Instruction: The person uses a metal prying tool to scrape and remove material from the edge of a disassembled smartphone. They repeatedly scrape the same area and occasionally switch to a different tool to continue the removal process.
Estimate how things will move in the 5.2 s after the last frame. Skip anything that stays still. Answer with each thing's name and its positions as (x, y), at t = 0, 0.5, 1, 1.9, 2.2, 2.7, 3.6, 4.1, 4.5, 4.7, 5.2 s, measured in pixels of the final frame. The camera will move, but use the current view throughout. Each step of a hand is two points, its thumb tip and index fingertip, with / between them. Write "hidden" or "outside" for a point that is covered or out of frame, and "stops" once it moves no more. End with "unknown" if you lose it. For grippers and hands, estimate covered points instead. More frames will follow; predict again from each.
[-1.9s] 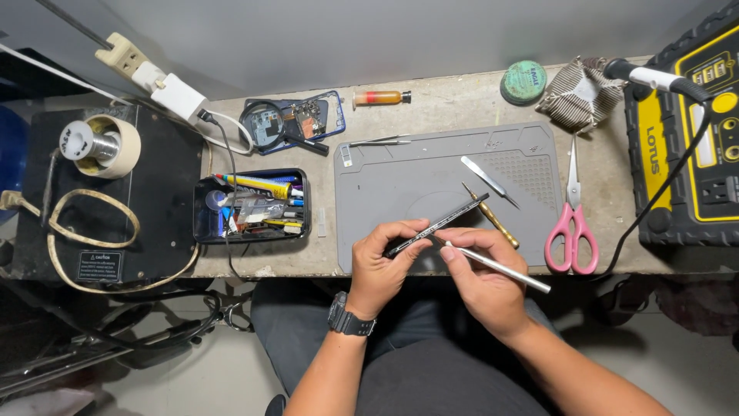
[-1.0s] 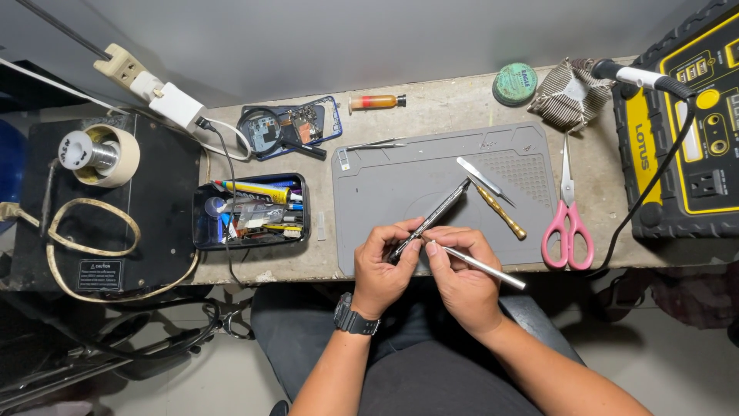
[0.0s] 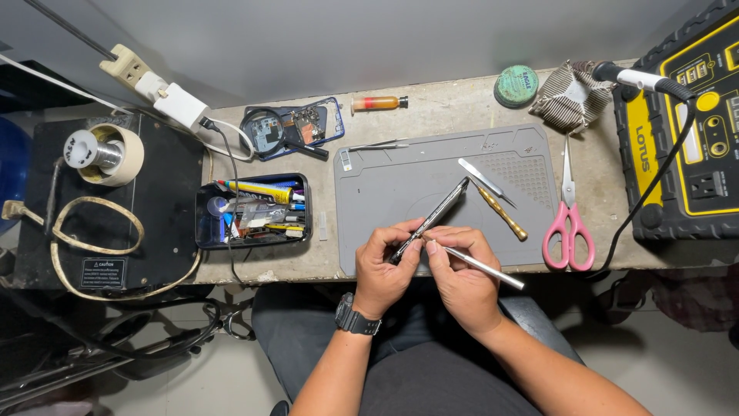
black disassembled smartphone: (431, 220) (431, 219) (431, 219) (431, 220) (431, 220) (431, 221) (417, 219) (413, 220) stops
silver-handled metal prying knife: (476, 263) (477, 263) (477, 263) (478, 263) (480, 258) (481, 254) (454, 270) (448, 261) (444, 267) stops
left hand: (420, 240)/(409, 240) (421, 240)/(410, 240) (421, 240)/(410, 240) (422, 241)/(410, 241) (422, 240)/(410, 240) (422, 241)/(410, 241) (398, 229)/(392, 228) stops
right hand: (430, 241)/(438, 241) (430, 242)/(438, 242) (430, 241)/(439, 241) (431, 241)/(440, 241) (434, 240)/(442, 240) (436, 240)/(445, 239) (418, 246)/(421, 250) (414, 244)/(414, 250) stops

